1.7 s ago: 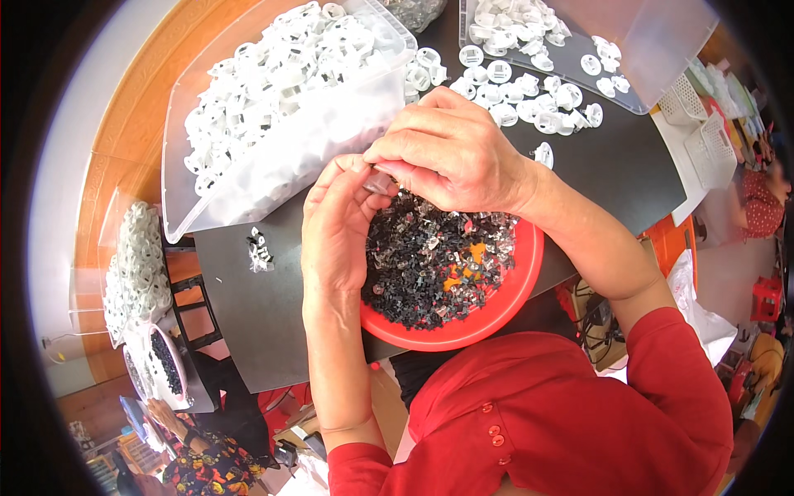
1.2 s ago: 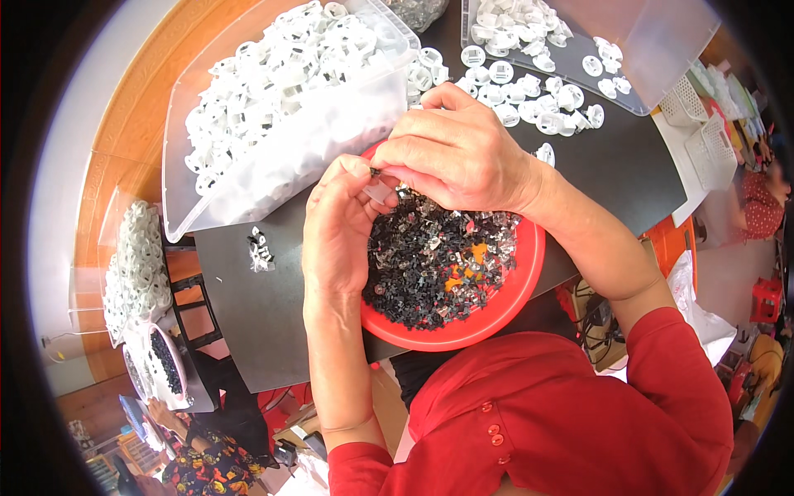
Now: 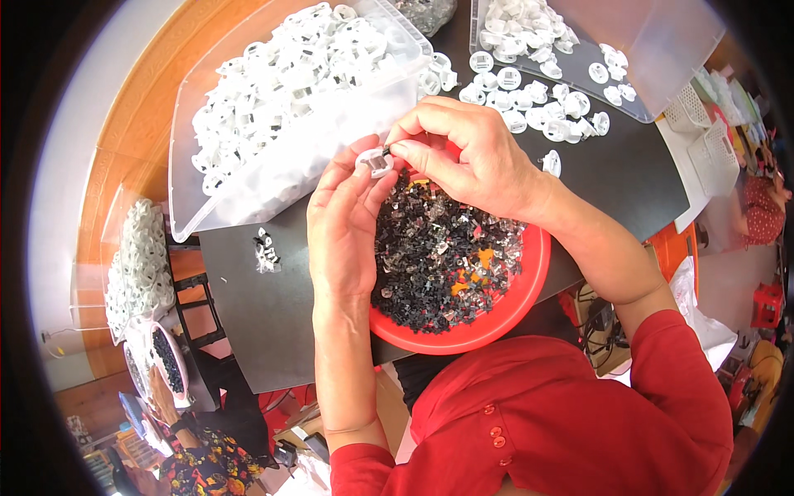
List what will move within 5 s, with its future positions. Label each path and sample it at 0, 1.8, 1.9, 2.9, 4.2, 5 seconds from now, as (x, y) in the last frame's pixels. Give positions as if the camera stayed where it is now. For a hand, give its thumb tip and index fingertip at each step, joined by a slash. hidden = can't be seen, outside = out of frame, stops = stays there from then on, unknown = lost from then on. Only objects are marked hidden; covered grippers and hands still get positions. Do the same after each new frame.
white round plastic socket: (375, 162) (378, 173) (376, 175) hidden (375, 197) (379, 212)
small black clip: (387, 150) (387, 162) hidden hidden (385, 158) (385, 167)
left hand: (357, 162)/(371, 143) (385, 166)/(383, 147) (383, 167)/(383, 154) unknown
right hand: (405, 154)/(408, 146) (398, 167)/(402, 161) (399, 167)/(402, 161) (404, 170)/(413, 168) (401, 157)/(406, 149) (406, 164)/(405, 152)

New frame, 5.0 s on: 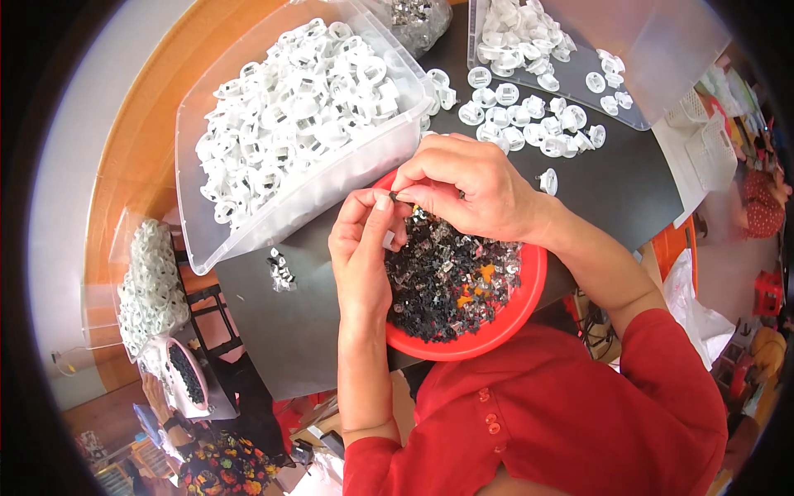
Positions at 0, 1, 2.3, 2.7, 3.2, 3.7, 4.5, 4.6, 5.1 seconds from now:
white round plastic socket: (388, 237) (381, 220) (412, 283) (405, 281) (403, 269) (405, 269) (403, 276) stops
small black clip: (392, 196) hidden (413, 284) (416, 273) hidden hidden hidden hidden (427, 277)
left hand: (381, 195)/(392, 198) (364, 205)/(373, 179) (373, 285)/(403, 254) (360, 283)/(388, 254) (380, 288)/(371, 237) (392, 293)/(372, 239) (374, 287)/(379, 245) (368, 282)/(385, 245) (372, 277)/(393, 246)
right hand: (412, 193)/(411, 183) (413, 231)/(415, 229) (434, 283)/(436, 271) (438, 280)/(448, 270) (447, 272)/(451, 262) (448, 277)/(457, 266) (446, 276)/(452, 268) stops

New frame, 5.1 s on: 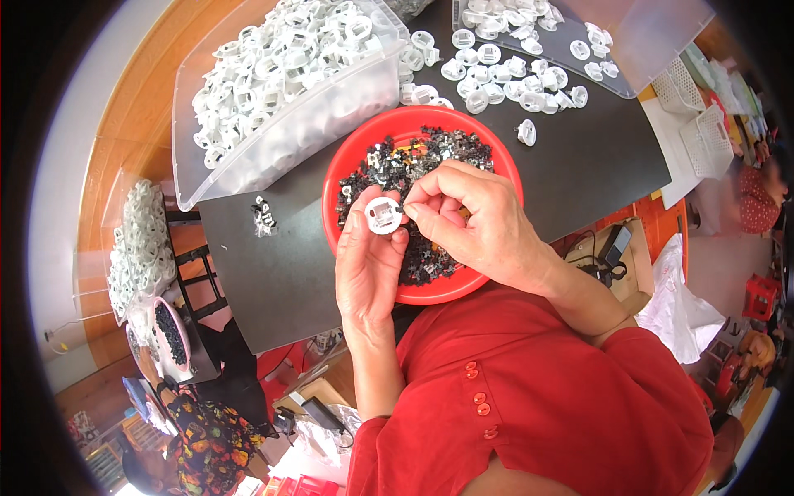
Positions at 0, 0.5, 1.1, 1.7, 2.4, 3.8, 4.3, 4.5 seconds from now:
white round plastic socket: (383, 216) (395, 217) (399, 218) (387, 217) (389, 204) (386, 210) (396, 207) (401, 204)
left hand: (348, 213)/(371, 187) (365, 213)/(389, 188) (373, 204)/(401, 184) (364, 211)/(383, 186) (368, 219)/(364, 184) (371, 220)/(352, 190) (394, 217)/(381, 202) (396, 215)/(385, 204)
right hand: (416, 214)/(424, 204) (409, 219)/(421, 211) (403, 216)/(414, 205) (395, 213)/(399, 205) (420, 211)/(426, 199) (412, 203)/(402, 209) (426, 175)/(414, 177) (428, 171)/(417, 172)

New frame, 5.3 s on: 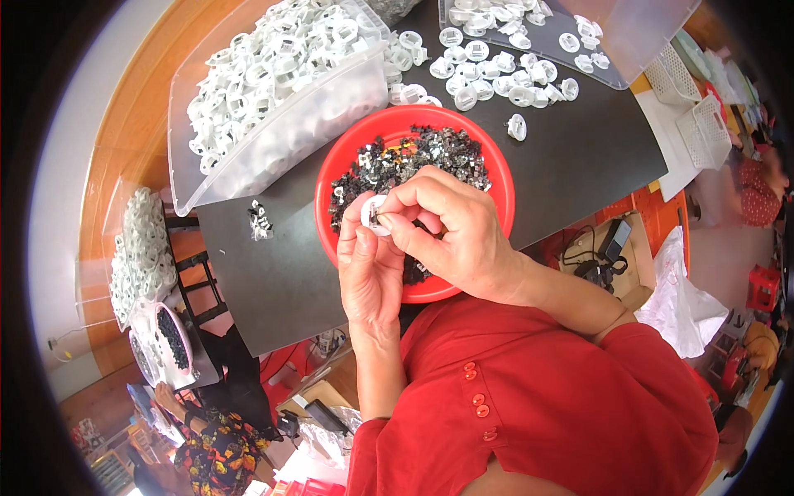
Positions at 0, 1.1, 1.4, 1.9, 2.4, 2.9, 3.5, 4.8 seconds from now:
white round plastic socket: (377, 215) (357, 223) (386, 194) hidden hidden hidden hidden hidden
white round plastic socket: (516, 126) (516, 126) (516, 126) (515, 127) (489, 121) (485, 118) (417, 243) (392, 241)
small black clip: (375, 217) (385, 197) (388, 192) hidden hidden hidden hidden hidden
left hand: (355, 235)/(363, 193) (362, 236)/(350, 215) (372, 194)/(364, 170) (301, 181)/(347, 152) (408, 217)/(420, 205) (425, 244)/(436, 233) (398, 249)/(396, 215) (368, 244)/(380, 216)
right hand: (393, 221)/(398, 209) (379, 227)/(376, 213) (434, 196)/(430, 180) (518, 134)/(523, 118) (509, 131)/(513, 121) (492, 118)/(494, 108) (430, 240)/(419, 229) (421, 186)/(422, 178)

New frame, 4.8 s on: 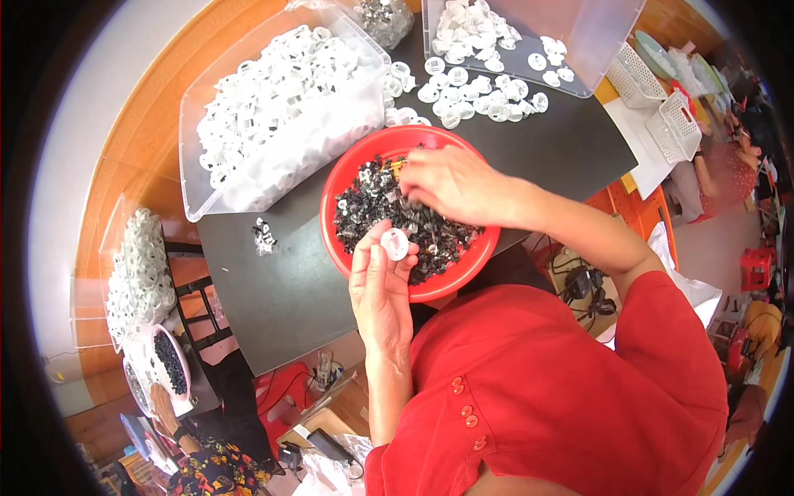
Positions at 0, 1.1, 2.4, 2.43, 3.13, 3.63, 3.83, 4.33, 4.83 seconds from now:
small metal and black clip: hidden hidden hidden hidden hidden hidden hidden (421, 148) (392, 188)
right hand: (416, 197)/(417, 190) (429, 143)/(432, 142) (443, 142)/(445, 138) (442, 141)/(444, 137) (445, 144)/(449, 139) (443, 163)/(448, 157) (443, 167)/(448, 162) (417, 184)/(415, 189) (473, 339)/(434, 319)

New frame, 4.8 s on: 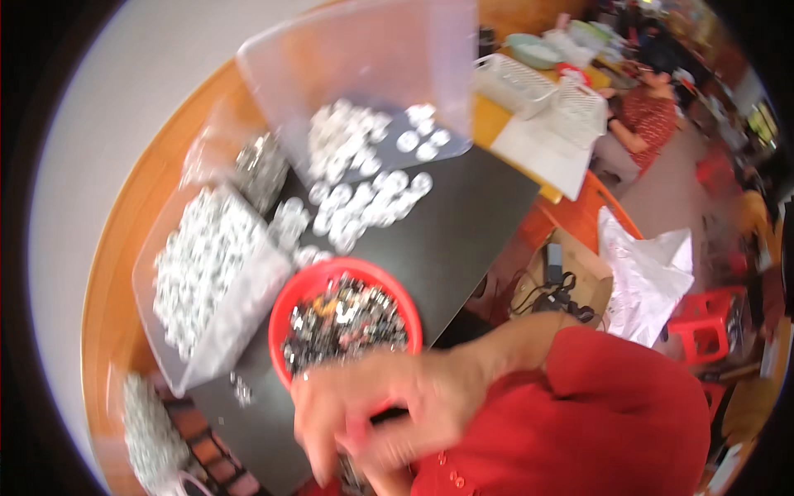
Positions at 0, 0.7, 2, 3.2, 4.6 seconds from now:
white round plastic socket: (338, 373) (329, 381) (332, 380) (308, 389) (310, 372)
small metal and black clip: (317, 326) (312, 372) (315, 374) (296, 384) (306, 365)
left hand: (317, 374)/(325, 373) (310, 368)/(317, 365) (314, 374)/(323, 371) (295, 390)/(306, 383) (291, 381)/(293, 348)
right hand: (359, 462)/(328, 456) outside unknown

